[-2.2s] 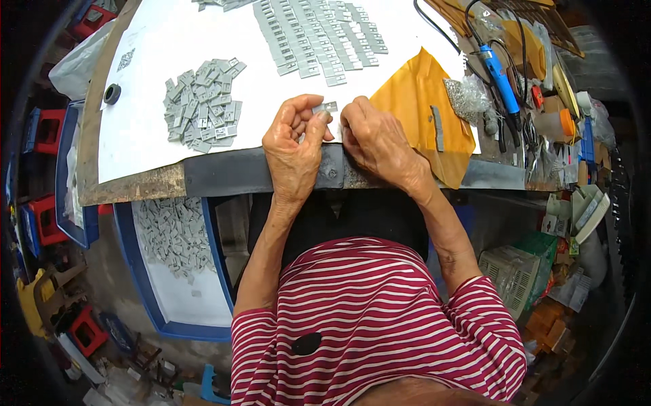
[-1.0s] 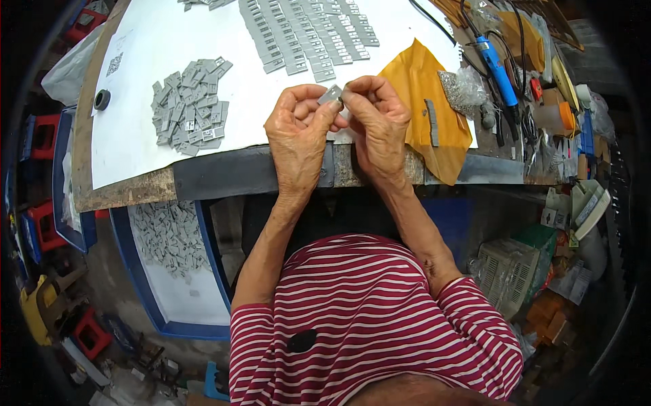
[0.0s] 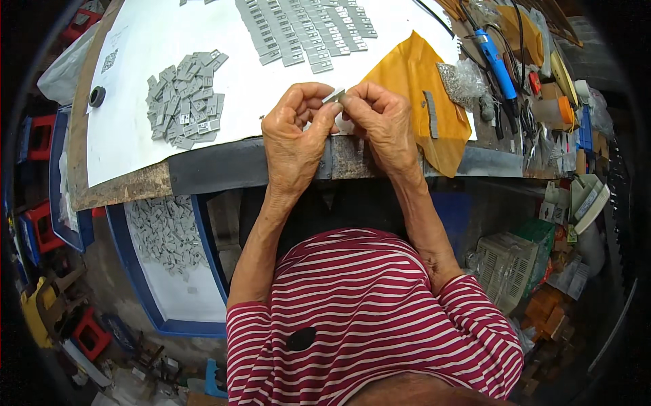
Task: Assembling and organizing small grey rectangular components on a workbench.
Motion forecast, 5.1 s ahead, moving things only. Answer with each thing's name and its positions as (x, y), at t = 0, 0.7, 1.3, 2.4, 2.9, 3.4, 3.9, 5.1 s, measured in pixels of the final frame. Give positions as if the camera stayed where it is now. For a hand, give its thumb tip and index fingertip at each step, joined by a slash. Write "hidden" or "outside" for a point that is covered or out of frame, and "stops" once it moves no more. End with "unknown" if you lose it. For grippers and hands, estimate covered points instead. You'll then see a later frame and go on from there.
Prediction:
small grey rectangular plate: (333, 95) (323, 90) (329, 99) (330, 104) (330, 96) (328, 87) (239, 32) (222, 1)
left hand: (338, 105)/(331, 94) (328, 97)/(323, 86) (333, 104)/(330, 93) (332, 109)/(333, 97) (329, 107)/(327, 93) (325, 101)/(323, 87) (242, 36)/(238, 30) (207, 37)/(208, 30)
right hand: (344, 98)/(342, 107) (344, 108)/(345, 110) (345, 108)/(343, 114) (344, 98)/(340, 100) (344, 90)/(343, 93) (343, 80)/(339, 88) (345, 94)/(333, 95) (329, 109)/(326, 105)

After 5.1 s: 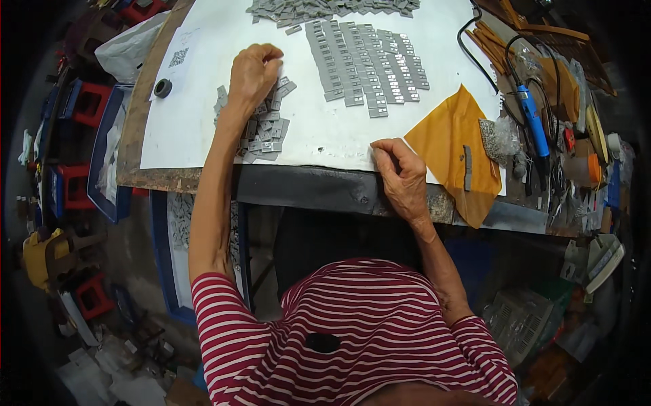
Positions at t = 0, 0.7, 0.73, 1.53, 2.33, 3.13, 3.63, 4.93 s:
small grey rectangular plate: hidden (280, 72) (285, 73) (376, 140) (386, 154) (382, 154) (383, 157) (380, 143)
left hand: (277, 61)/(278, 54) (279, 77)/(281, 70) (283, 77)/(284, 71) (367, 145)/(372, 135) (384, 158)/(388, 146) (382, 158)/(382, 141) (382, 163)/(384, 147) (372, 149)/(372, 138)
right hand: (379, 152)/(377, 148) (415, 168)/(412, 162) (425, 168)/(422, 162) (464, 160)/(467, 154) (467, 164)/(470, 165) (398, 157)/(397, 151) (395, 159)/(395, 153) (393, 140)/(385, 138)

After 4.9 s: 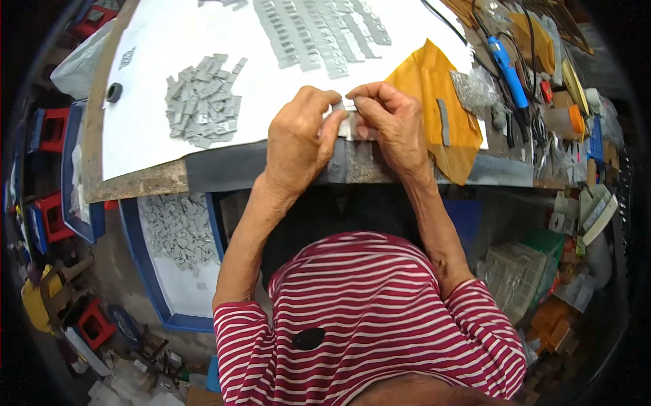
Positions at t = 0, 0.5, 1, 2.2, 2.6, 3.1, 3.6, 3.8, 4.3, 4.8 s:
small grey rectangular plate: (345, 106) (258, 34) (249, 16) (248, 7) stops
small grey rectangular plate: hidden hidden hidden hidden hidden (238, 67) (248, 65) (260, 79) (302, 111) (317, 121)
left hand: (337, 113)/(336, 101) (260, 37)/(254, 35) (246, 19)/(239, 17) (242, 42)/(240, 39) (238, 67)/(235, 62) (238, 70)/(238, 61) (243, 66)/(242, 61) (256, 74)/(255, 69) (295, 107)/(292, 101) (309, 112)/(308, 105)
right hand: (359, 100)/(350, 100) (372, 124)/(368, 115) (363, 135)/(361, 125) (361, 132)/(359, 126) (361, 136)/(359, 130) (455, 111)/(452, 105) (444, 102)/(446, 98) (443, 102)/(445, 97) (445, 102)/(445, 97) (450, 99)/(452, 95)

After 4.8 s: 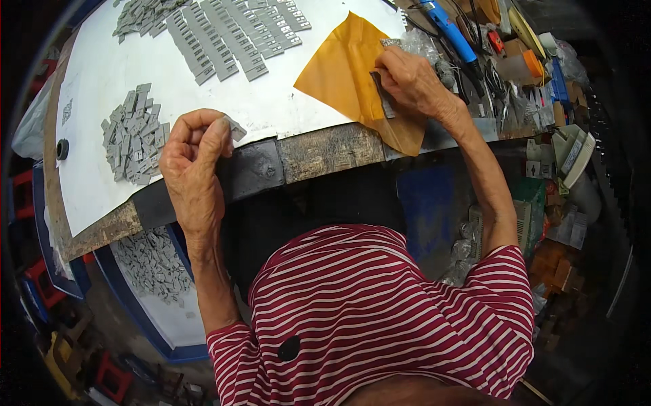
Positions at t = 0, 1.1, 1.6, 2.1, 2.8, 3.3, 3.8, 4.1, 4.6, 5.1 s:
small grey rectangular plate: (234, 129) (269, 120) (276, 121) (283, 128) (284, 130) (284, 126) (279, 123) (277, 122) (276, 121) (219, 93)
tiny metal clip: hidden (281, 109) (281, 113) (285, 122) (284, 128) (285, 125) (284, 121) (281, 120) (279, 119) hidden
left hand: (222, 123)/(222, 116) (259, 122)/(259, 118) (265, 121)/(268, 115) (271, 126)/(280, 122) (272, 126)/(281, 124) (272, 127)/(281, 123) (275, 130)/(271, 114) (271, 128)/(270, 113) (269, 126)/(268, 112) (224, 97)/(218, 85)
right hand: (383, 68)/(384, 63) (291, 109)/(284, 108) (291, 113)/(286, 108) (294, 125)/(290, 114) (291, 127)/(288, 122) (291, 123)/(290, 123) (292, 115)/(284, 116) (290, 113)/(283, 114) (287, 113)/(282, 115) (289, 101)/(281, 102)

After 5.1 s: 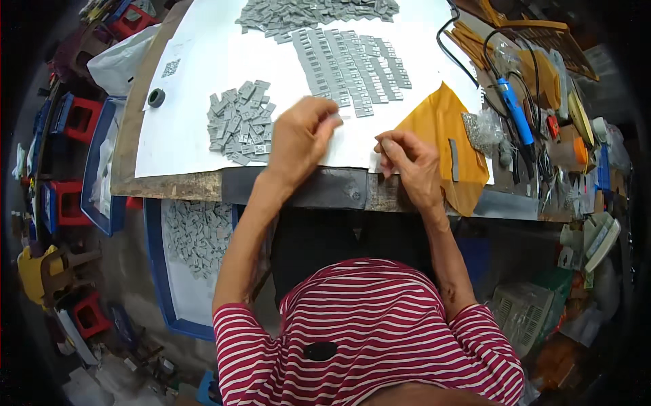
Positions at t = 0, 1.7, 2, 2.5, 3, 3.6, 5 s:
small grey rectangular plate: (336, 116) (286, 43) stops
small grey rectangular plate: hidden hidden hidden hidden (255, 85) (288, 82) (368, 161)
left hand: (337, 120)/(335, 109) (280, 48)/(276, 44) (266, 47)/(265, 43) (255, 80)/(256, 73) (250, 86)/(247, 79) (286, 87)/(285, 75) (362, 162)/(359, 154)

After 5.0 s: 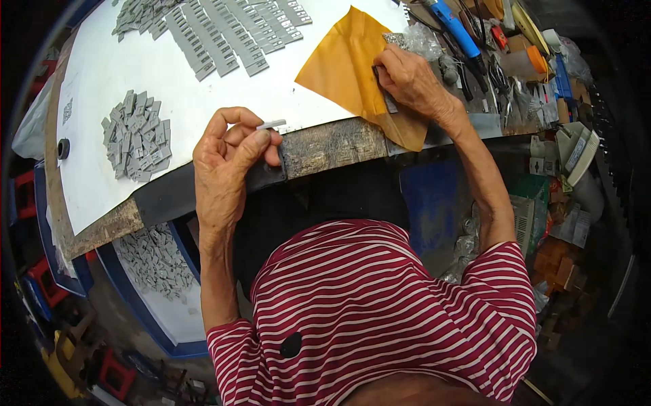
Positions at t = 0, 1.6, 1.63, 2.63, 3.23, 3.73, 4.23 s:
small grey rectangular plate: (272, 125) (287, 123) (287, 122) (284, 123) (286, 125) (282, 118) (284, 119)
tiny metal clip: hidden (347, 73) (346, 72) (293, 116) (291, 123) (287, 117) (290, 117)
left hand: (263, 130)/(259, 121) (279, 131)/(277, 123) (278, 130)/(277, 123) (278, 125)/(279, 112) (283, 127)/(285, 117) (273, 123)/(276, 111) (279, 129)/(277, 116)
right hand: (384, 66)/(383, 61) (351, 74)/(353, 79) (350, 75)/(351, 79) (301, 116)/(296, 109) (298, 119)/(294, 120) (297, 122)/(288, 112) (298, 126)/(292, 111)

